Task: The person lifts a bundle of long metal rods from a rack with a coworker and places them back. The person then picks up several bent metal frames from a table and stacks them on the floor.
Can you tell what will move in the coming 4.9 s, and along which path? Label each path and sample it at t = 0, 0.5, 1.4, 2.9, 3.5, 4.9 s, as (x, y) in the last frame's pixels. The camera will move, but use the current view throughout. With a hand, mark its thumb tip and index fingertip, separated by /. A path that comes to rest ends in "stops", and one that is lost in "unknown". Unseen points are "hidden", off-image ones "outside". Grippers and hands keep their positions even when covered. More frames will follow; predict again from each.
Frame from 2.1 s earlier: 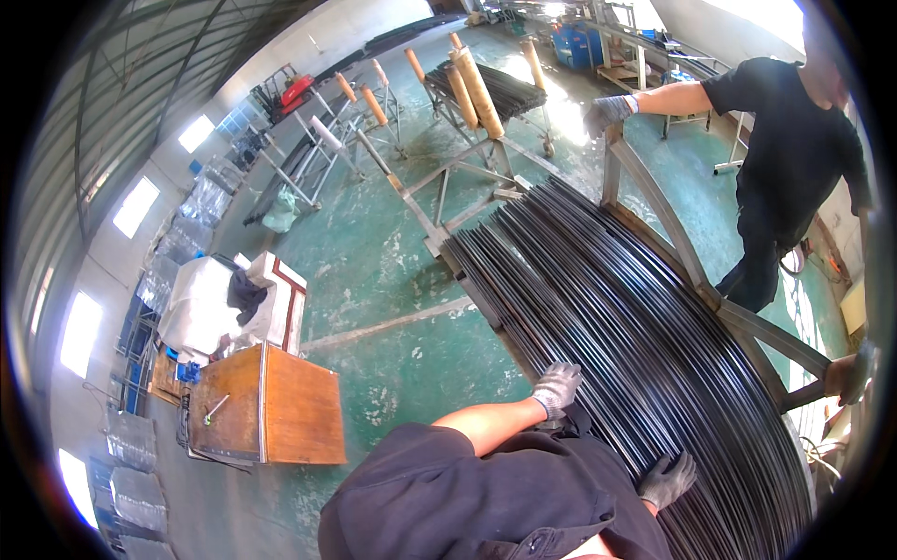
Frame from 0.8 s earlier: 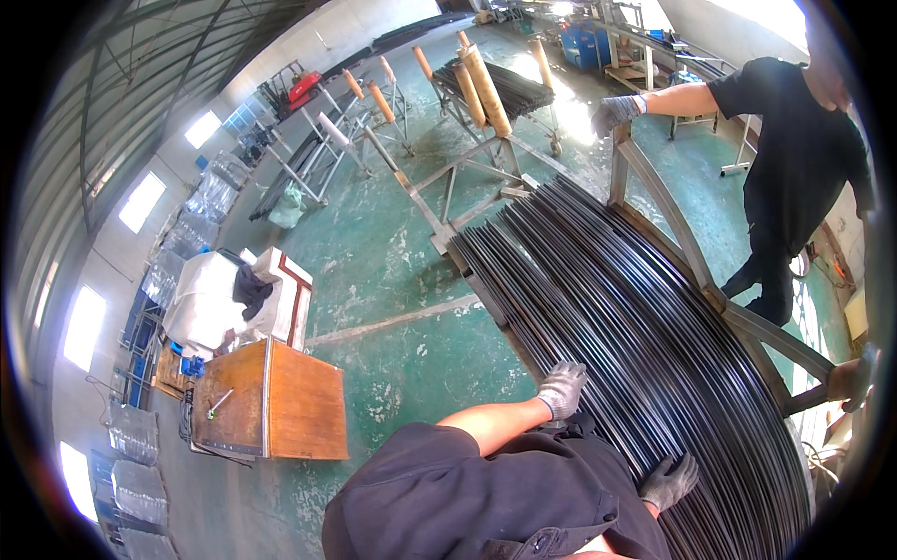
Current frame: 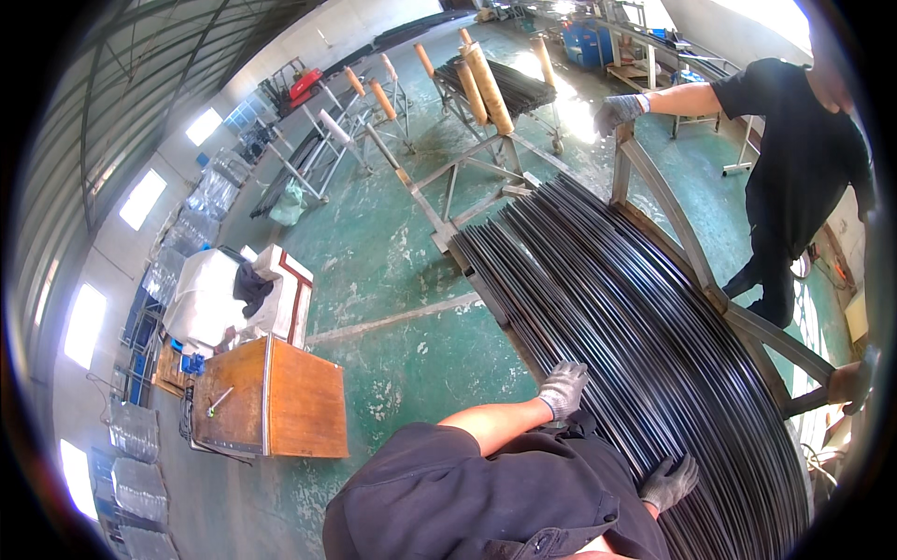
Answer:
left hand: (578, 391)/(582, 382) (580, 399)/(583, 381) (581, 394)/(583, 380) (468, 494)/(473, 490) (376, 538)/(380, 533) (278, 548)/(284, 550)
right hand: (673, 461)/(691, 457) (673, 460)/(691, 456) (674, 459)/(691, 456) (685, 444)/(704, 441) (518, 483)/(527, 482) (238, 470)/(243, 470)

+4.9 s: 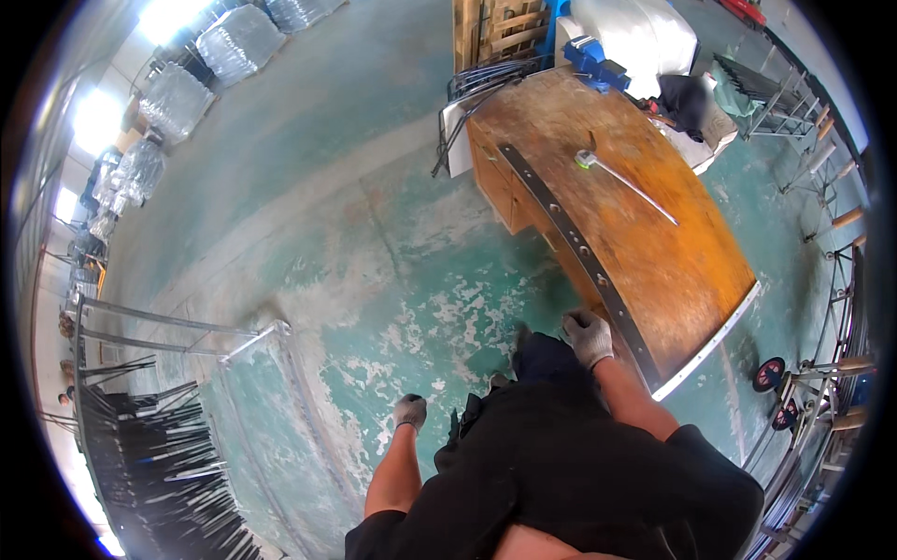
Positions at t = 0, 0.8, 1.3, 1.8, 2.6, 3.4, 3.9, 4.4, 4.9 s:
black U-shaped metal frame: hidden hidden hidden hidden (482, 79) (426, 26) (396, 12) (381, 16) (376, 16)
left hand: (422, 400)/(420, 400) (370, 277)/(370, 282) (333, 208)/(336, 212) (342, 175)/(342, 181) (357, 142)/(358, 148) (359, 136)/(361, 141) (371, 93)/(375, 96) (367, 58)/(370, 56) (364, 58)/(368, 59)
right hand: (567, 322)/(566, 321) (438, 101)/(443, 104) (467, 69)/(480, 69) (479, 84)/(481, 85) (470, 79)/(478, 85) (434, 12)/(433, 15) (396, 5)/(395, 10) outside/(376, 1) (354, 15)/(358, 16)

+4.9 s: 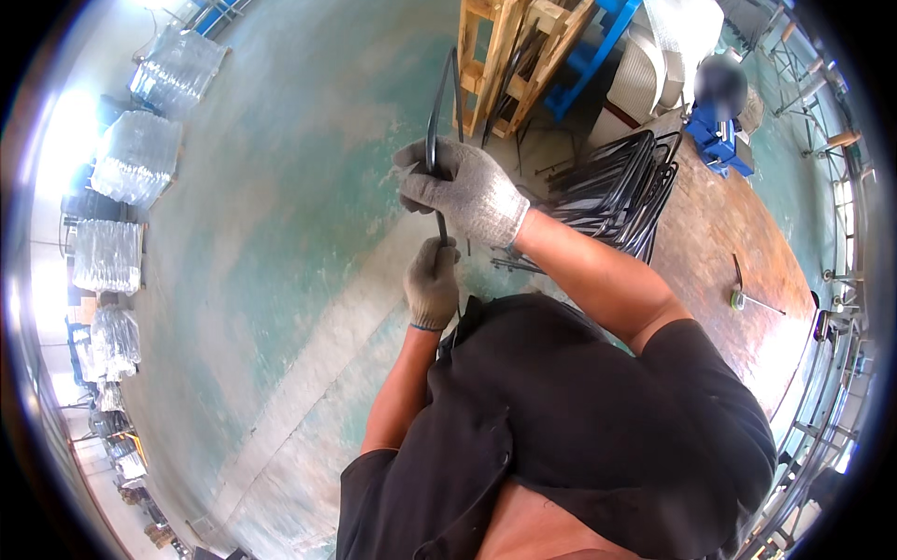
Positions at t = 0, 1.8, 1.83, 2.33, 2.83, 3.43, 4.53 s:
black U-shaped metal frame: (432, 143) (487, 114) (489, 113) (503, 124) (508, 140) (507, 149) (273, 62)
left hand: (446, 249)/(451, 245) (473, 264)/(465, 266) (473, 265)/(465, 266) (472, 264)/(464, 265) (469, 264)/(463, 264) (465, 266)/(464, 260) (271, 284)/(284, 265)
right hand: (407, 182)/(404, 169) (486, 167)/(478, 155) (486, 167)/(478, 155) (477, 164)/(472, 159) (480, 166)/(474, 162) (502, 158)/(491, 160) (432, 43)/(412, 48)

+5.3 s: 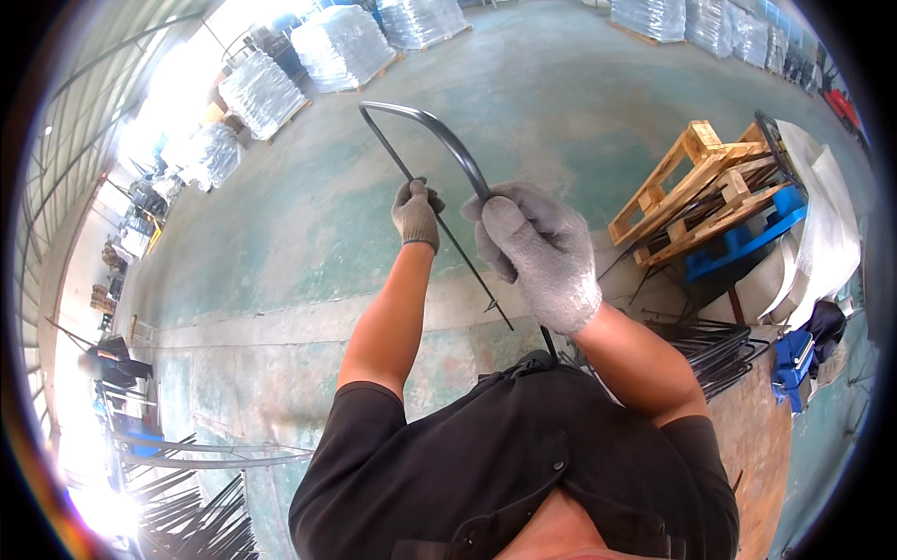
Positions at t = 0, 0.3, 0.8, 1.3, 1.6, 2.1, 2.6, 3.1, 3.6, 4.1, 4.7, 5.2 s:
black U-shaped metal frame: (413, 115) (394, 141) (404, 131) (407, 104) (405, 105) (404, 105) (399, 107) (463, 91) (516, 74) (537, 76) (542, 94) (544, 96)
left hand: (414, 181)/(422, 180) (426, 177)/(430, 174) (426, 175)/(435, 172) (431, 171)/(438, 169) (427, 176)/(436, 172) (422, 173)/(430, 171) (417, 176)/(425, 174) (416, 189)/(421, 189) (424, 197)/(428, 198) (435, 201)/(439, 202) (445, 191)/(452, 192) (456, 193)/(459, 192)
right hand: (494, 203)/(470, 219) (466, 231)/(452, 238) (471, 224)/(457, 228) (475, 197)/(461, 208) (473, 200)/(459, 209) (485, 197)/(461, 208) (478, 198)/(455, 210) (577, 165)/(550, 176) (646, 136)/(626, 139) (665, 144)/(647, 144) (669, 150)/(653, 151) (671, 149)/(656, 150)

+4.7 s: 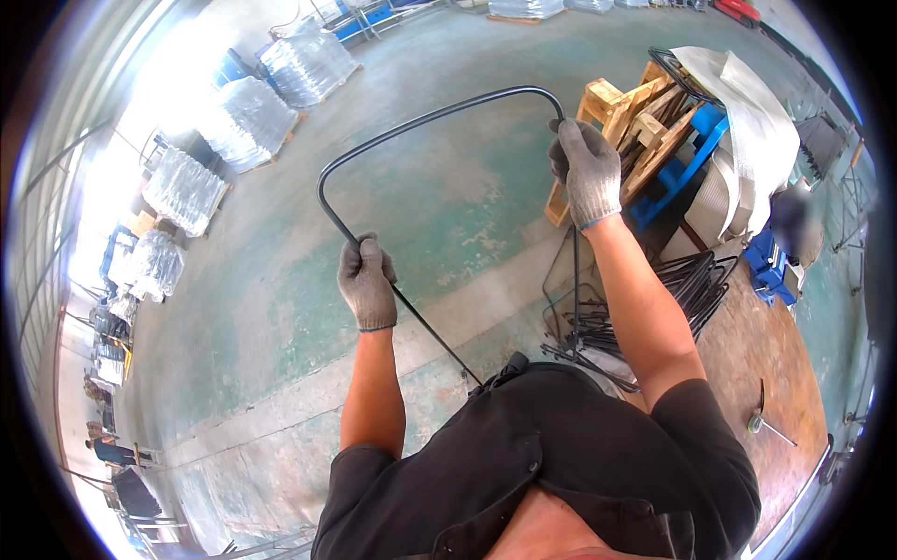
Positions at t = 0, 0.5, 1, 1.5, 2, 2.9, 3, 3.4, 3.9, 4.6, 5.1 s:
black U-shaped metal frame: (428, 118) (431, 118) (454, 126) (569, 281) (564, 295) (529, 285) (527, 283) (528, 281) (533, 279) (530, 286) (478, 286)
black U-shaped metal frame: hidden hidden hidden hidden hidden hidden hidden (695, 287) (605, 266) (533, 265) (476, 262)
left hand: (369, 240)/(377, 238) (380, 237)/(384, 236) (393, 243)/(396, 240) (513, 324)/(517, 319) (545, 324)/(543, 330) (521, 319)/(521, 328) (520, 317)/(520, 327) (523, 311)/(520, 321) (529, 304)/(527, 314) (527, 322)/(527, 318) (486, 316)/(487, 316)
right hand: (565, 124)/(551, 131) (568, 122)/(554, 128) (576, 136)/(566, 135) (611, 249)/(610, 244) (649, 266)/(650, 259) (651, 302)/(650, 295) (652, 300)/(651, 294) (676, 291)/(691, 282) (591, 275)/(597, 277) (605, 282)/(614, 278) (663, 295)/(678, 292)

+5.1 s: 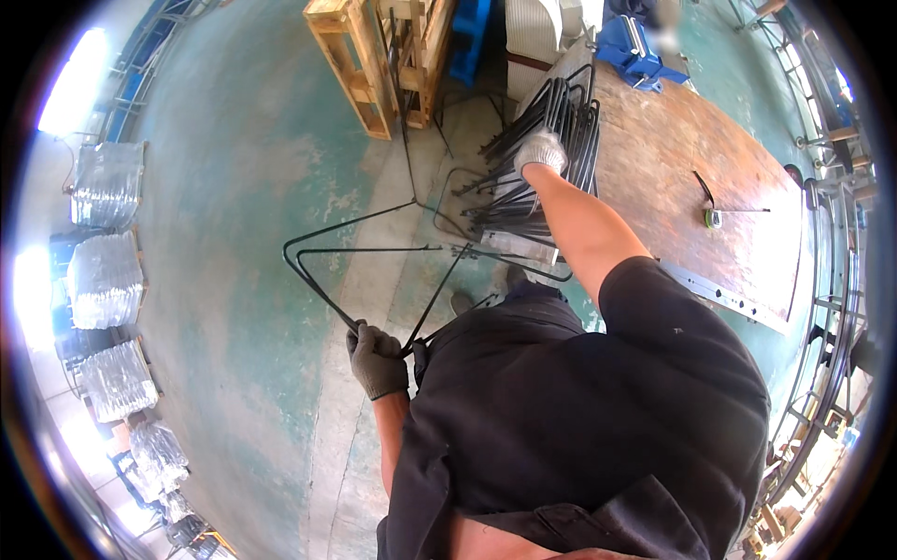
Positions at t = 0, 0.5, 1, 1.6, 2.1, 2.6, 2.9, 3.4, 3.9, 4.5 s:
black U-shaped metal frame: (334, 305) (324, 318) (325, 342) (323, 316) (323, 326) (320, 360) (325, 375) (332, 371) stops
black U-shaped metal frame: (314, 287) (309, 310) (309, 336) (309, 309) (308, 319) (308, 359) (315, 377) (321, 373) (327, 369) (329, 372)
black U-shaped metal frame: (537, 140) (457, 137) (468, 73) (581, 123) (499, 124) (287, 211) (252, 256) (185, 290) (160, 295) (150, 302)
left hand: (362, 325)/(363, 323) (357, 329)/(358, 334) (353, 346)/(358, 355) (352, 324)/(356, 334) (352, 332)/(354, 342) (345, 359)/(350, 369) (350, 372)/(354, 379) (358, 364)/(360, 370) (369, 361)/(369, 366) (370, 364)/(370, 367)
right hand: (528, 151)/(543, 137) (453, 155)/(452, 147) (485, 128)/(485, 129) (567, 151)/(562, 148) (483, 165)/(480, 152) (312, 286)/(272, 202) (284, 311)/(260, 275) (213, 320)/(215, 307) (159, 316)/(169, 317) (147, 322)/(162, 324)

